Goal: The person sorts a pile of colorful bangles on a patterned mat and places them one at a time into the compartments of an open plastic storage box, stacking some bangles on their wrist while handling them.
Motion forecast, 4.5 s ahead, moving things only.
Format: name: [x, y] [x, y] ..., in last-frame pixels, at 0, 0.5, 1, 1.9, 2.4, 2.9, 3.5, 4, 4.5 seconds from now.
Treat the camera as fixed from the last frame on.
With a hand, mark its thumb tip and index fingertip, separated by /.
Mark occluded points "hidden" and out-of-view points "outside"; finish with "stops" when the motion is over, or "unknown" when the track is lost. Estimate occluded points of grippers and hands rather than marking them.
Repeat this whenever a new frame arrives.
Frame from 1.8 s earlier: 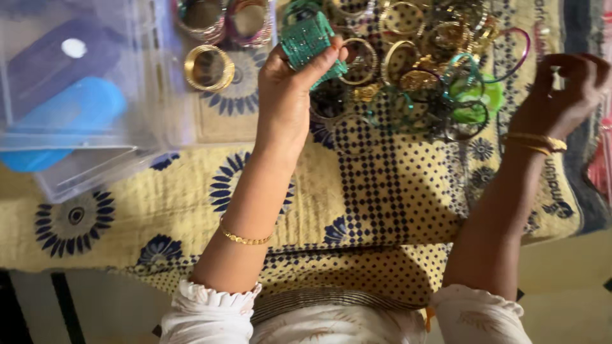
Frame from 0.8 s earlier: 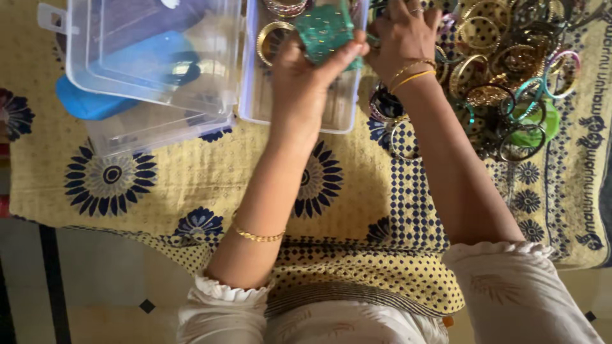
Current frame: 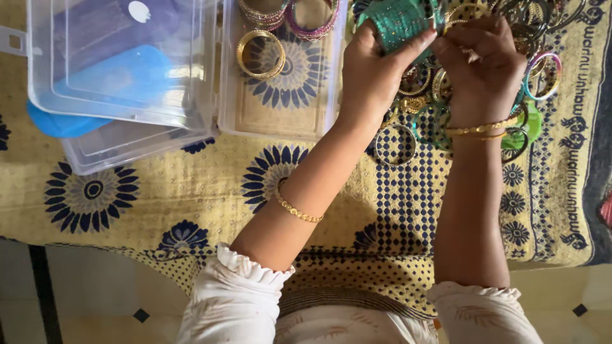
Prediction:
teal glass bangle stack: [400, 23] [313, 41] [313, 57] [309, 60] stops
left hand: [430, 35]/[413, 27] [346, 51]/[338, 7] [345, 78]/[345, 81] unknown
right hand: [435, 44]/[446, 33] [464, 42]/[461, 33] [452, 54]/[452, 43] [447, 57]/[447, 46] [434, 63]/[433, 54] [438, 49]/[442, 39] [414, 55]/[409, 43] [411, 53]/[401, 51] [379, 42]/[376, 27]

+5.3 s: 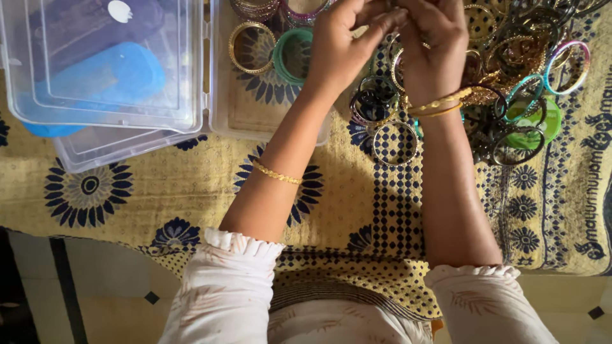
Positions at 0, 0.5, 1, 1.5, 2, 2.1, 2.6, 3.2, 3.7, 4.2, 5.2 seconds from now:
dark green and gold bangle stack: hidden [378, 8] outside [464, 21] [418, 28] [417, 29] [429, 15] [405, 7] [403, 1] outside [398, 4]
left hand: [398, 12]/outside [384, 23]/[376, 7] [446, 18]/[442, 5] [474, 27]/[473, 27] [426, 32]/[426, 29] [423, 32]/[424, 30] [433, 25]/[439, 31] [413, 10]/[417, 4] outside outside [414, 3]/outside
right hand: [404, 16]/outside [580, 19]/outside [510, 50]/[522, 31] [522, 38]/[535, 24] [531, 45]/[558, 28] [527, 45]/[551, 25] [526, 47]/[527, 39] [460, 13]/[467, 2] [521, 10]/outside [436, 24]/[438, 5] [508, 5]/outside

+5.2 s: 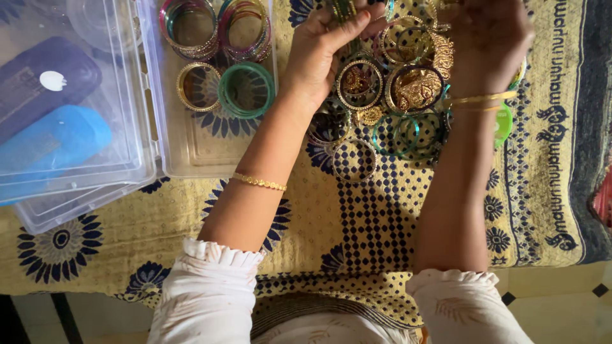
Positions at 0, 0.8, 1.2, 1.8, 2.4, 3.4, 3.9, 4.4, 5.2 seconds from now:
dark green and gold bangle stack: [345, 21] [350, 25] [350, 27] [311, 20] [320, 34] [318, 40] [316, 42] [322, 37] [331, 37]
gold stone-studded bangle: [360, 84] [360, 84] [360, 84] [360, 84] [360, 84] [367, 58] hidden hidden hidden
left hand: [360, 18]/[364, 8] [354, 16]/[361, 10] [354, 14]/[362, 4] [334, 17]/[338, 6] [340, 32]/[344, 10] unknown
right hand: [454, 7]/outside [374, 32]/[386, 22] [385, 26]/[398, 4] [373, 49]/[364, 37] [426, 24]/[443, 11] [394, 49]/[400, 38] [440, 20]/[458, 15] [448, 17]/[460, 11] [395, 18]/[404, 12]

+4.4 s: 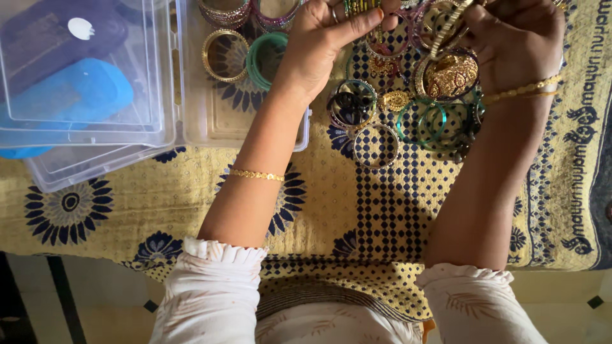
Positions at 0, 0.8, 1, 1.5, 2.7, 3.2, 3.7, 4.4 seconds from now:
dark green and gold bangle stack: [361, 11] [366, 14] [372, 15] [319, 10] [237, 75] [228, 101] stops
left hand: [378, 17]/outside [385, 30]/[385, 4] [386, 33]/[386, 5] [358, 13]/[361, 13] [283, 82]/[288, 78] [351, 57]/[339, 46] [392, 23]/[399, 1] [397, 28]/[401, 10]
right hand: [482, 8]/[496, 2] [427, 4]/outside [422, 4]/outside [425, 21]/[426, 10] [439, 17]/[433, 7] [385, 66]/[385, 56] [413, 59]/[413, 45] [471, 17]/[479, 6]

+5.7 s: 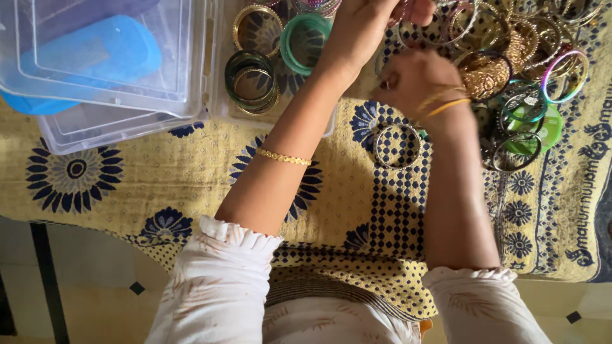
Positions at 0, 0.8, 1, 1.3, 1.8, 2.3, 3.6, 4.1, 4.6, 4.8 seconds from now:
silver studded bangle bunch: [432, 21] [426, 21] [428, 20] [429, 20] [420, 31] [420, 32] [419, 2] [414, 2] [408, 7] [406, 8]
dark maroon bangle: [483, 75] [483, 75] [483, 75] [483, 75] [483, 75] [483, 75] [483, 75] [462, 69] [351, 125] [351, 125]
ornate gold necklace: [486, 76] [486, 76] [486, 76] [486, 76] [486, 76] [486, 76] [486, 76] [464, 74] [474, 16] [428, 44]
left hand: outside/[422, 2] outside/[422, 2] outside outside outside/[416, 3] outside/[410, 10] [434, 8]/outside [430, 6]/outside outside outside
right hand: [380, 89]/[387, 82] [451, 15]/[454, 8] [415, 53]/[427, 45] [418, 61]/[422, 51] outside [482, 6]/outside [498, 48]/[508, 33] [476, 50]/[478, 35] [395, 62]/[393, 53] [505, 22]/[501, 11]

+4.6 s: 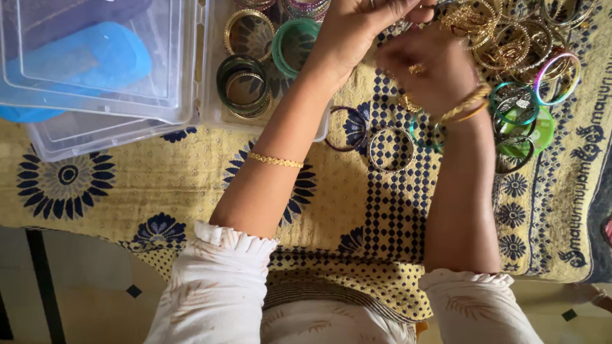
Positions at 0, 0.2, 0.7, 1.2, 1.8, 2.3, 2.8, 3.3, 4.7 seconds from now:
silver studded bangle bunch: [402, 10] [399, 11] [399, 13] [396, 13] [416, 12] [400, 11] [396, 5] outside [321, 12]
thin silver bangle: [391, 150] [391, 150] [391, 150] [391, 150] [391, 150] [391, 150] [391, 150] [408, 129] [295, 27]
ornate gold necklace: [465, 21] [419, 48] stops
left hand: [410, 2]/outside outside outside outside [426, 30]/outside [417, 15]/[426, 6] outside outside [322, 21]/[323, 16]
right hand: [389, 63]/[387, 55] [498, 23]/[494, 13] [479, 30]/[485, 18] [495, 19]/[509, 14] outside [540, 21]/[555, 4] [454, 63]/[454, 56] [402, 120]/[402, 107] outside

